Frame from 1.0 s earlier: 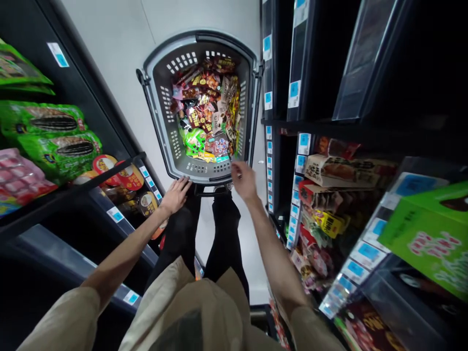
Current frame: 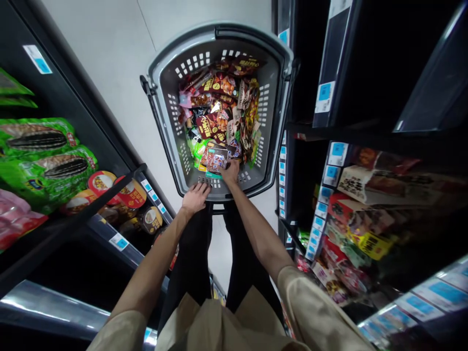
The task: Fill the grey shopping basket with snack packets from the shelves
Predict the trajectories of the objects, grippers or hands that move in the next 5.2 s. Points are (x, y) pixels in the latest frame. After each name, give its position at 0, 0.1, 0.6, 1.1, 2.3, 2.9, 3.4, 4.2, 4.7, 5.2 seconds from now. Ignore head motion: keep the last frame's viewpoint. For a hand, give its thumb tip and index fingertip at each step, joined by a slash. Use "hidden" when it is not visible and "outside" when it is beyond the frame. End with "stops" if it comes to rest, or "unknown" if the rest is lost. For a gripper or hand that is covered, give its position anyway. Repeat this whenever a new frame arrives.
right hand: (219, 166)/(227, 159) (219, 164)/(231, 157) (218, 157)/(237, 153) unknown

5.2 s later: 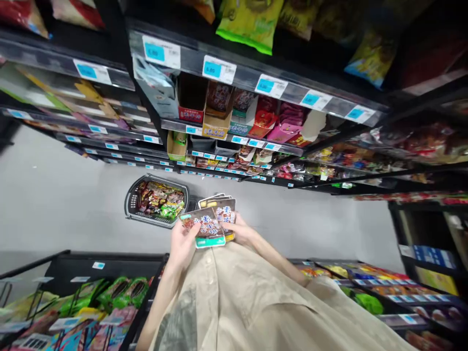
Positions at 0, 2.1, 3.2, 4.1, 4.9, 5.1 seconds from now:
brown snack packets with yellow trim: (222, 214) (297, 186) (282, 182) stops
right hand: (220, 224)/(217, 214) (298, 187)/(291, 185) (293, 176)/(279, 179) (292, 178)/(282, 178) (279, 189)/(276, 183) (283, 184)/(277, 182)

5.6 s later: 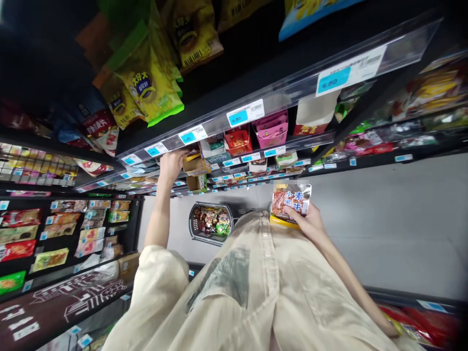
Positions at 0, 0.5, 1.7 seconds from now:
right hand: (283, 206)/(288, 201) (283, 210)/(284, 204) (264, 202)/(261, 202)

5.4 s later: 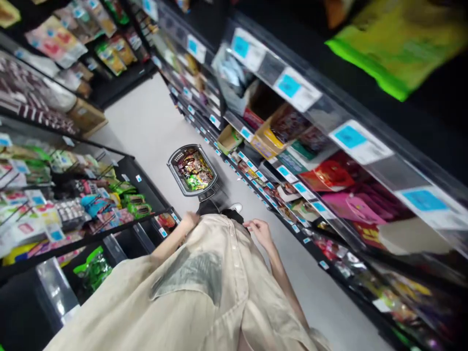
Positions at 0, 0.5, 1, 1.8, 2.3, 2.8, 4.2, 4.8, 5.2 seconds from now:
bunch of bright yellow snack packets: hidden hidden (209, 163) (209, 163) (207, 163) (201, 175) (196, 212) (211, 220) (206, 217)
left hand: (200, 218)/(202, 216) (183, 209)/(185, 210) (199, 209)/(197, 211) (198, 206)/(190, 207) (196, 206)/(188, 207) (198, 207)/(190, 209) (180, 213)/(189, 206) (192, 210)/(199, 207) (185, 194)/(194, 200)
right hand: (248, 222)/(247, 227) (193, 204)/(196, 199) (196, 181)/(200, 183) (201, 163)/(204, 158) (203, 164)/(205, 160) (195, 170)/(198, 169) (187, 221)/(194, 212) (210, 233)/(218, 223) (206, 227)/(213, 221)

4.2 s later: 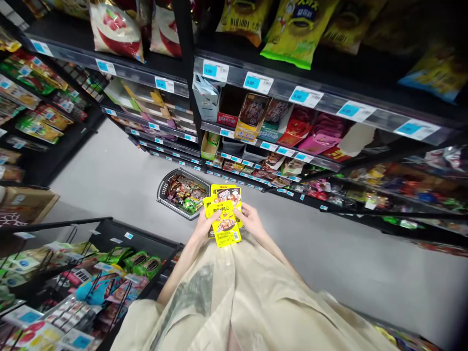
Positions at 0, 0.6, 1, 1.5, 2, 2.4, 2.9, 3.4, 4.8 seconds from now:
bunch of bright yellow snack packets: (224, 214) (240, 213) (235, 213) (230, 211) (244, 216) (243, 212) (237, 219) (242, 219) (287, 249)
left hand: (221, 212)/(220, 207) (230, 203)/(229, 203) (217, 193)/(223, 198) (201, 191)/(195, 185) (218, 204)/(221, 203) (239, 211)/(240, 213) (227, 220)/(228, 215) unknown
right hand: (232, 213)/(229, 207) (255, 211)/(252, 205) (248, 210)/(246, 206) (253, 211)/(254, 207) (259, 209)/(265, 202) (245, 209)/(253, 203) (243, 221)/(247, 206) (257, 205)/(258, 202) (299, 254)/(285, 237)

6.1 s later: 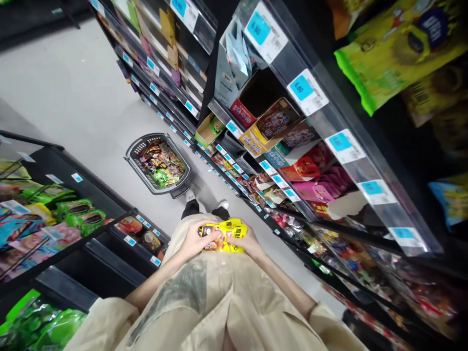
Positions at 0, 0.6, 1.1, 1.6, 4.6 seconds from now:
bunch of bright yellow snack packets: (223, 236) (259, 226) (264, 212) (260, 207) (229, 168)
left hand: (220, 230)/(219, 224) (256, 219)/(255, 221) (258, 202)/(258, 203) (244, 196)/(248, 196) (228, 174)/(221, 169)
right hand: (224, 238)/(228, 222) (263, 239)/(259, 219) (263, 220)/(260, 210) (258, 217)/(261, 208) (228, 173)/(226, 168)

